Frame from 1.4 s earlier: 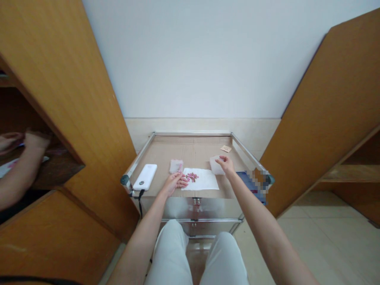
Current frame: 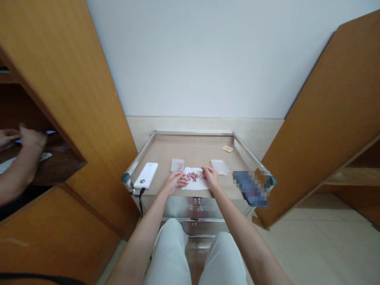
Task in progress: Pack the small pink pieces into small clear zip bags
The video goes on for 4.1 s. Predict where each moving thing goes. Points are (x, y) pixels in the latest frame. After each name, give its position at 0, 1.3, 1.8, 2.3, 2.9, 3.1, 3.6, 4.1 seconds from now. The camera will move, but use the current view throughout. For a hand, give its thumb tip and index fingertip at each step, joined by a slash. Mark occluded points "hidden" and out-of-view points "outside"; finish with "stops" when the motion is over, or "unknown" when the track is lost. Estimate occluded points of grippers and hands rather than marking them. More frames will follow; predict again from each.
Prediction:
small clear zip bag: (178, 165) (178, 165) (178, 166) (178, 166) (178, 171) (177, 171) (181, 172) (181, 173)
left hand: (184, 173)/(185, 176) (182, 171)/(182, 172) (180, 169)/(181, 170) (171, 159)/(171, 159) (171, 169)/(175, 166) (171, 170)/(175, 166) (172, 170)/(176, 169) (178, 177)/(178, 173)
right hand: (204, 167)/(202, 170) (204, 169)/(202, 173) (203, 169)/(202, 172) (204, 169)/(202, 172) (204, 169)/(202, 173) (204, 169)/(202, 172) (189, 169)/(188, 171) (189, 169)/(187, 171)

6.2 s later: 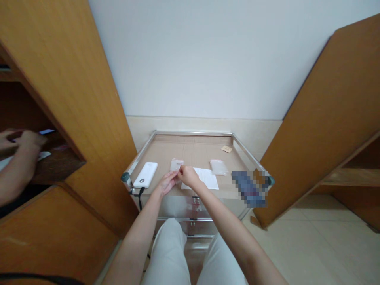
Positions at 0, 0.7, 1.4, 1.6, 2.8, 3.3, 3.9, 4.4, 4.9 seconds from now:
left hand: (178, 173)/(179, 173) (178, 172)/(179, 173) (176, 173)/(176, 173) (177, 173)/(176, 173) (175, 175)/(178, 167) (174, 172)/(174, 164) stops

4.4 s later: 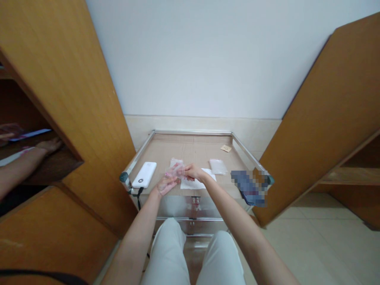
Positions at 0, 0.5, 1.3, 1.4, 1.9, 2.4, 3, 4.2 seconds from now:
small clear zip bag: (175, 172) (173, 172) (174, 172) (174, 172) (174, 172) (173, 172) (177, 172) (191, 171)
left hand: (177, 178)/(179, 164) (176, 177)/(177, 164) (175, 177)/(179, 166) (175, 176)/(178, 165) (175, 174)/(175, 164) (175, 174)/(175, 165) (180, 174)/(180, 165) (196, 172)/(196, 168)
right hand: (181, 173)/(179, 176) (177, 173)/(179, 175) (174, 174)/(181, 176) (174, 174)/(182, 177) (182, 169)/(184, 174) (201, 161)/(197, 161) (204, 164)/(197, 161) (204, 163)/(196, 163)

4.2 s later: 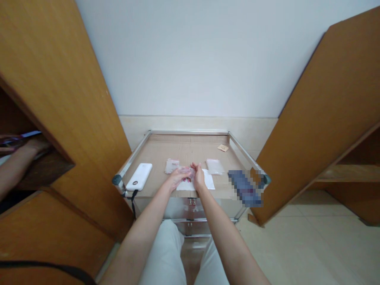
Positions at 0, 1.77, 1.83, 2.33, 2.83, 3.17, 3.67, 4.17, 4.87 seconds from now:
left hand: (191, 174)/(190, 169) (192, 171)/(189, 162) (190, 169)/(190, 162) (189, 166)/(187, 160) (190, 167)/(191, 163) (184, 166)/(186, 163) (175, 171)/(180, 169) (171, 169)/(177, 164) (176, 177)/(178, 167)
right hand: (199, 163)/(191, 164) (200, 164)/(192, 164) (200, 164)/(192, 164) (200, 164)/(193, 164) (200, 164)/(193, 164) (202, 164)/(194, 164) (197, 165)/(194, 164) (186, 166)/(187, 170) (186, 164)/(187, 167)

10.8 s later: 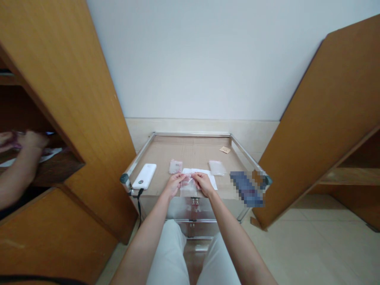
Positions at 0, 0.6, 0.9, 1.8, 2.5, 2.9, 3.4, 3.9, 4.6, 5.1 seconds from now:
small clear zip bag: (188, 185) (189, 184) (190, 182) (189, 173) (202, 160) (214, 164) (214, 166) stops
left hand: (187, 175)/(186, 176) (185, 176)/(186, 175) (183, 175)/(182, 175) (184, 173)/(182, 174) (180, 171)/(182, 172) (179, 173)/(181, 172) (180, 173)/(181, 172) (181, 173)/(181, 172) (185, 173)/(185, 174) (180, 171)/(180, 168)
right hand: (193, 174)/(194, 180) (193, 175)/(194, 181) (194, 173)/(195, 178) (196, 173)/(195, 169) (206, 159)/(206, 156) (215, 161)/(218, 159) (215, 166)/(219, 162) (206, 162)/(204, 164) (203, 170)/(201, 172) (203, 170)/(201, 172)

